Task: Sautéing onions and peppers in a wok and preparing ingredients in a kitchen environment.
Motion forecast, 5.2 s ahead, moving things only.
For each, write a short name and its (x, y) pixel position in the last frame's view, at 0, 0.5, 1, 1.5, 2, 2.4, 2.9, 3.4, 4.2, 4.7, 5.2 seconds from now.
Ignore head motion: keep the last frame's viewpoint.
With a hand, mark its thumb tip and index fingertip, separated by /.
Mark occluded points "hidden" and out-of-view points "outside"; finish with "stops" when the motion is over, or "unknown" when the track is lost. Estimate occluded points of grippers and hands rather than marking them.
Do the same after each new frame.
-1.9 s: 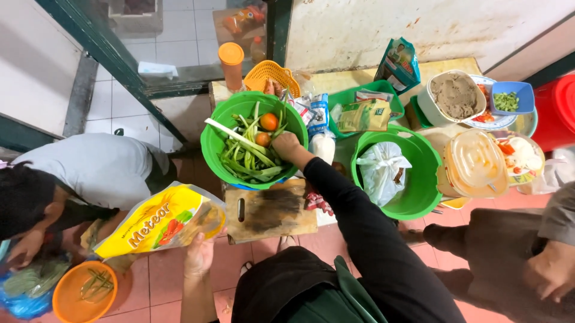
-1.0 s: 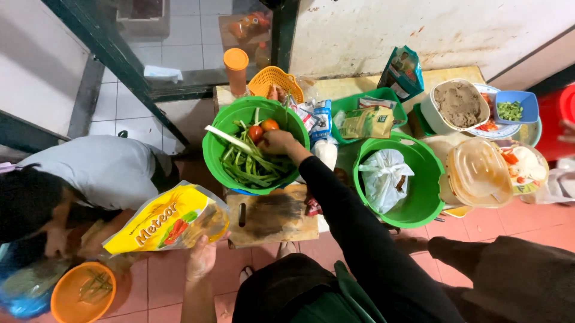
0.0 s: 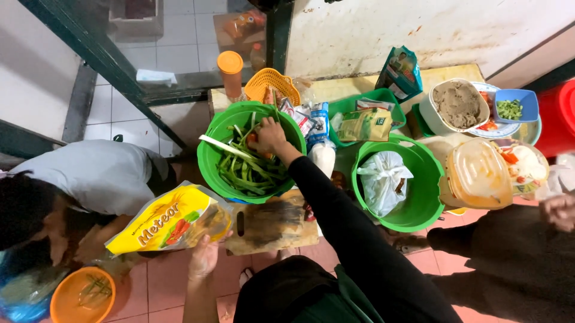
yellow Meteor cooking oil pouch: (172, 222) (172, 218) (198, 192) (222, 200) (193, 198) (193, 194) (188, 194) (184, 195) (189, 189) (194, 189) (195, 189)
round orange-red tomato: (266, 129) (265, 129) (260, 131) (265, 131) (265, 131) (265, 131) (260, 129) (255, 135) (270, 146) (275, 150) (275, 150)
oval orange-red tomato: (252, 139) (255, 142) (256, 169) (256, 169) (256, 169) (258, 151) stops
left hand: (207, 235)/(210, 215) (205, 232)/(204, 212) (215, 222)/(209, 201) (216, 228)/(200, 210) (203, 229)/(190, 210) (208, 223)/(189, 206) (208, 221)/(188, 203) (204, 222)/(186, 204) (209, 221)/(195, 203) stops
right hand: (253, 144)/(255, 133) (251, 152)/(251, 134) (251, 145)/(259, 124) (277, 175)/(258, 153) (272, 147)/(269, 144) (256, 153)/(254, 148) (255, 136)/(262, 126) (252, 145)/(254, 125) (260, 157)/(280, 144) (267, 160)/(287, 151) (267, 160)/(284, 150)

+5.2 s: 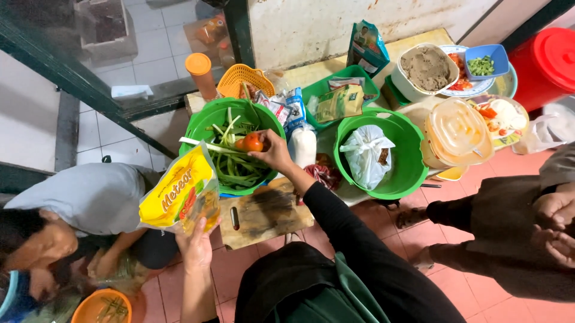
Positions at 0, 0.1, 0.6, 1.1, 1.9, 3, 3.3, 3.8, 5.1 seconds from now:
yellow Meteor cooking oil pouch: (181, 191) (182, 191) (183, 191) (182, 192) (183, 195) (184, 193) (183, 194) (177, 198) (177, 205)
round orange-red tomato: (254, 142) (254, 142) (255, 141) (256, 139) (255, 143) (256, 132) (250, 136) (242, 128) (242, 128)
left hand: (204, 219)/(187, 202) (205, 219)/(187, 202) (205, 218)/(187, 201) (205, 219)/(187, 203) (206, 223)/(187, 207) (205, 220)/(187, 205) (204, 222)/(184, 205) (197, 228)/(181, 210) (203, 231)/(186, 216)
right hand: (248, 153)/(263, 140) (249, 153)/(266, 142) (250, 152)/(266, 141) (255, 150)/(255, 129) (251, 154)/(261, 138) (255, 140)/(259, 126) (261, 135)/(261, 133) (270, 148)/(270, 146) (241, 145)/(242, 140)

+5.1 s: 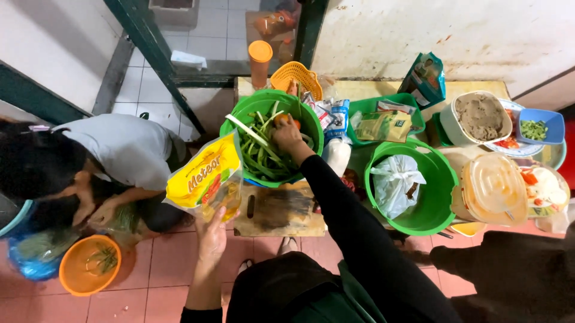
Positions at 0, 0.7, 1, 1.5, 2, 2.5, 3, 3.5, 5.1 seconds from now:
yellow Meteor cooking oil pouch: (207, 178) (252, 179) (253, 200) (264, 220) (324, 219) (379, 198) (535, 287) outside outside
left hand: (223, 209)/(211, 190) (243, 206)/(242, 187) (223, 206)/(230, 183) (254, 217)/(261, 205) (299, 199)/(299, 200) (360, 176)/(360, 176) (519, 256)/(519, 254) outside outside
right hand: (275, 138)/(277, 134) (289, 167)/(283, 138) (291, 188)/(285, 188) (289, 218)/(286, 216) (451, 235)/(404, 213) (479, 247)/(491, 253) (490, 316)/(499, 289) outside outside

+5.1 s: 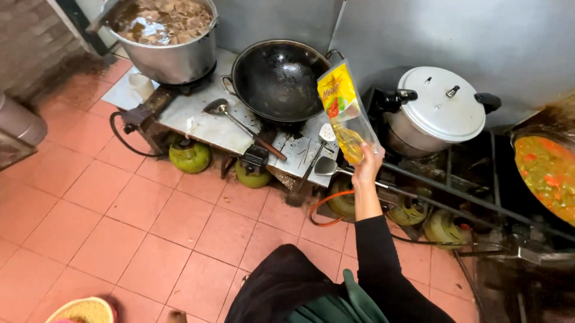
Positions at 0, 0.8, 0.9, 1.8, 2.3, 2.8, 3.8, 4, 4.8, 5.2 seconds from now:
yellow Meteor cooking oil pouch: (347, 112) (311, 95) (304, 86) (311, 73) (329, 54) (334, 61) (274, 52) (273, 54) (265, 62) (275, 71)
left hand: (181, 305)/(174, 302) (253, 187)/(252, 184) (251, 188)/(248, 185) (250, 181)/(241, 178) (255, 162)/(249, 161) (274, 155)/(273, 155) (263, 59)/(273, 53) (259, 52)/(267, 48) (265, 59)/(267, 58) (269, 60)/(274, 59)
right hand: (365, 143)/(370, 138) (329, 102)/(338, 101) (323, 94)/(332, 92) (329, 78)/(340, 75) (344, 77)/(344, 78) (349, 89)/(342, 92) (273, 68)/(281, 40) (282, 66)/(283, 57) (267, 64)/(273, 67) (293, 75)/(290, 73)

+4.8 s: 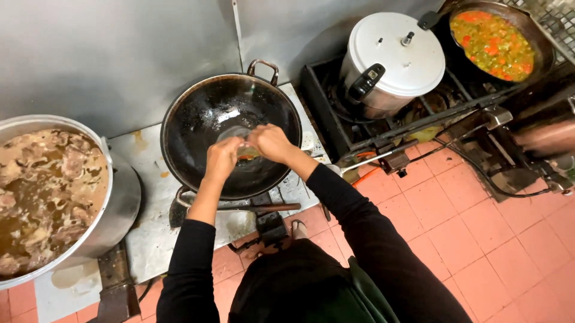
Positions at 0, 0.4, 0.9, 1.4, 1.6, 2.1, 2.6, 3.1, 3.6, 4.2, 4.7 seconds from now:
yellow Meteor cooking oil pouch: (243, 146) (253, 142) (251, 140) (248, 137) (243, 138) (242, 139) (239, 134) (242, 138) (237, 133) stops
left hand: (239, 143)/(242, 142) (239, 136)/(245, 132) (239, 131)/(247, 124) (238, 142)/(244, 132) (242, 129)/(232, 119) (235, 135)/(234, 135) (216, 119)/(216, 119) (228, 122)/(222, 121) (229, 128)/(224, 125) (220, 135)/(220, 131) (227, 135)/(220, 132)
right hand: (246, 147)/(254, 143) (271, 130)/(266, 130) (277, 115)/(265, 107) (252, 121)/(252, 121) (247, 124)/(246, 124) (260, 118)/(257, 117) (237, 108)/(235, 104) (239, 105)/(240, 104) (245, 117)/(244, 115) (244, 125)/(245, 120) (247, 128)/(243, 121)

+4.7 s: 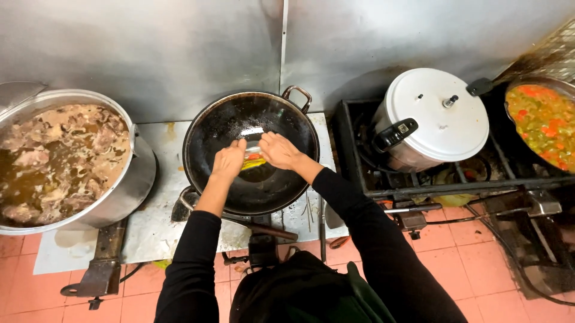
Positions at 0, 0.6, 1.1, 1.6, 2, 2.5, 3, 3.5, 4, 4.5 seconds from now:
yellow Meteor cooking oil pouch: (253, 156) (254, 160) (255, 162) (253, 162) (254, 165) (244, 173) (233, 164) (151, 186) (76, 243) (145, 230)
metal spatula with brown wooden handle: (237, 222) (237, 222) (237, 222) (237, 222) (237, 222) (237, 222) (238, 225) (227, 227) (252, 228) (303, 190)
left hand: (246, 153)/(240, 148) (242, 158)/(241, 154) (244, 159)/(241, 157) (249, 163)/(243, 159) (251, 162)/(250, 159) (255, 165)/(258, 165) (229, 167)/(224, 169) (150, 188)/(152, 198) (66, 248)/(74, 258) (137, 233)/(146, 242)
right hand: (265, 151)/(263, 144) (264, 156)/(260, 150) (263, 159)/(256, 150) (258, 161)/(254, 154) (260, 161)/(260, 158) (259, 163)/(258, 161) (285, 241)/(279, 223) (269, 245)/(279, 239) (313, 290)/(323, 285) (348, 208)/(349, 202)

